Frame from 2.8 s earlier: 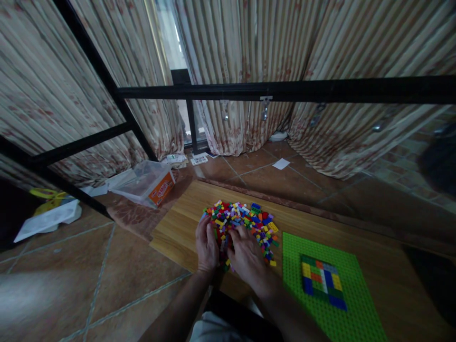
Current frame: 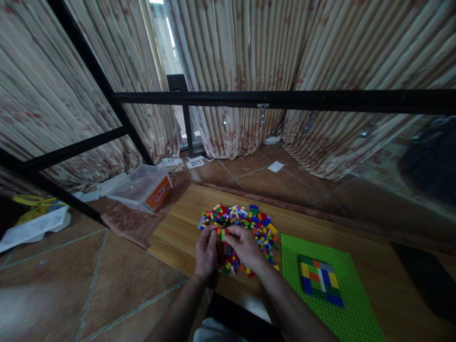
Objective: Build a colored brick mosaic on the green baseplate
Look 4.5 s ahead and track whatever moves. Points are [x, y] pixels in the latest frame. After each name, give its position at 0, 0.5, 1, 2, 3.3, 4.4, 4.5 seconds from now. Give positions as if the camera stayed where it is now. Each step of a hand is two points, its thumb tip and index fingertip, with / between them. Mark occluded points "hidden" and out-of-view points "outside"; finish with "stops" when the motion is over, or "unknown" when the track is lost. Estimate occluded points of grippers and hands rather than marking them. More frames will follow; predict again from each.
small red brick: [227, 232] [225, 231] [232, 229] [239, 237] hidden hidden hidden
right hand: [225, 237]/[220, 236] [224, 237]/[219, 235] [231, 233]/[226, 231] [242, 239]/[240, 235] [253, 233]/[247, 243] [252, 225]/[247, 233] [250, 225]/[246, 233]

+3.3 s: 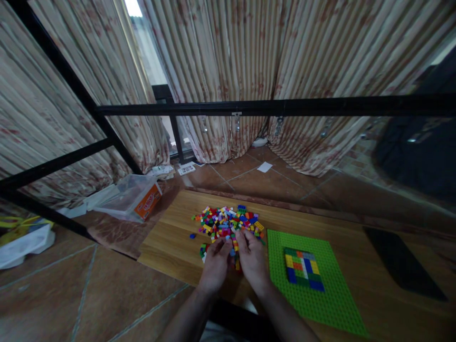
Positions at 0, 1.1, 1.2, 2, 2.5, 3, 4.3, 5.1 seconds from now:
long light blue brick: hidden [225, 229] [225, 228] [241, 246] [316, 269] [293, 249] [290, 250] [295, 252]
left hand: [234, 239]/[231, 249] [230, 230]/[230, 237] [228, 229]/[228, 236] unknown
right hand: [238, 232]/[234, 242] [238, 225]/[235, 234] [237, 226]/[234, 233] [244, 252]/[238, 246] [322, 275]/[310, 265] [299, 250]/[291, 250] [297, 250]/[290, 255] [305, 248]/[299, 249]

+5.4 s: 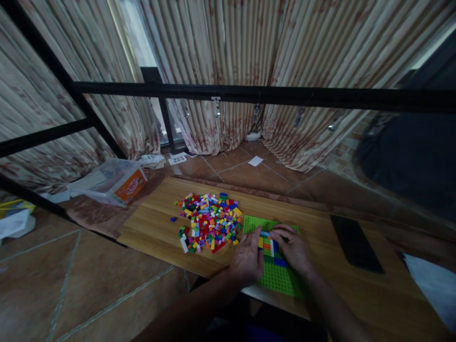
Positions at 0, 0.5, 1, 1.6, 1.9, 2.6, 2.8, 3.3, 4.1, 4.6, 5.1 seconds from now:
long light blue brick: [265, 234] [274, 231] stops
long red brick: [218, 247] [220, 247] [220, 244] [244, 248] [254, 237] [260, 237] [259, 237] [260, 237] [259, 236] [260, 235] [270, 233]
left hand: [262, 253]/[261, 227] [220, 252]/[224, 243] [217, 248]/[220, 244] [238, 249]/[243, 249] [250, 242]/[254, 239] [260, 243]/[258, 235] [263, 243]/[259, 234] [266, 244]/[258, 235] [261, 240]/[260, 236] [261, 240]/[261, 237] [259, 253]/[260, 244]
right hand: [272, 233]/[269, 235] [278, 232]/[273, 234] [280, 230]/[273, 232] [288, 227]/[277, 230] [287, 227]/[277, 230] [283, 229]/[276, 232] [283, 230]/[276, 233] [282, 230]/[276, 233] [281, 231]/[276, 234] [280, 231]/[276, 235] [281, 235]/[277, 237]

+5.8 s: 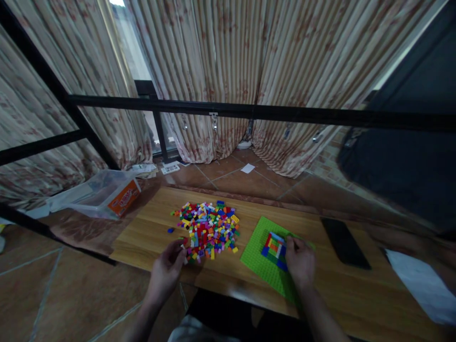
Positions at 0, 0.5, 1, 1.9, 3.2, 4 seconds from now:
yellow brick: hidden hidden [236, 218] [234, 218] [288, 240] [287, 241]
left hand: [188, 248]/[186, 243] [168, 233]/[164, 228] [165, 217]/[168, 212] [172, 219]/[178, 212] stops
right hand: [289, 238]/[285, 242] [296, 251]/[295, 247] [289, 248]/[287, 243] [235, 220]/[234, 220] [292, 246]/[288, 243] [291, 241]/[288, 234]

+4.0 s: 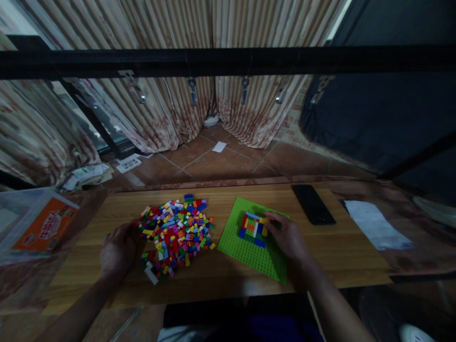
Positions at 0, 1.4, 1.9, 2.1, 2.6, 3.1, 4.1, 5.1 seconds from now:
right hand: [266, 221]/[263, 214] [216, 256]/[209, 254] [180, 270]/[175, 266] [179, 264]/[176, 266] [199, 257]/[197, 261] [202, 263]/[195, 265] [182, 237]/[179, 237] [173, 248]/[172, 251]

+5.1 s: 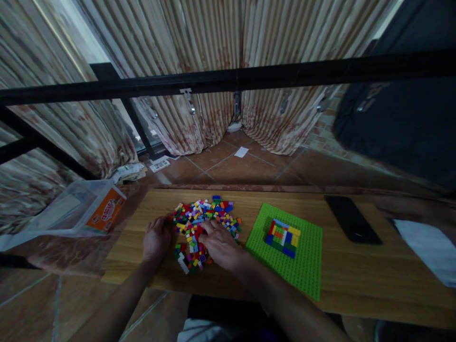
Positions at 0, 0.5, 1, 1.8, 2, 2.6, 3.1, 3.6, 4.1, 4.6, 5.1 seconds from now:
long red brick: [200, 230] [224, 230] [287, 241] [304, 236] [296, 233] [293, 231] [294, 233] [289, 229] [286, 227] stops
right hand: [203, 242]/[202, 245] [224, 233]/[217, 231] [285, 244]/[280, 238] [311, 241]/[305, 239] [301, 237]/[294, 235] [295, 233]/[294, 232] [302, 230]/[300, 228] [294, 227]/[293, 228] [293, 227]/[291, 228] [306, 224]/[294, 227] [290, 234]/[287, 228]

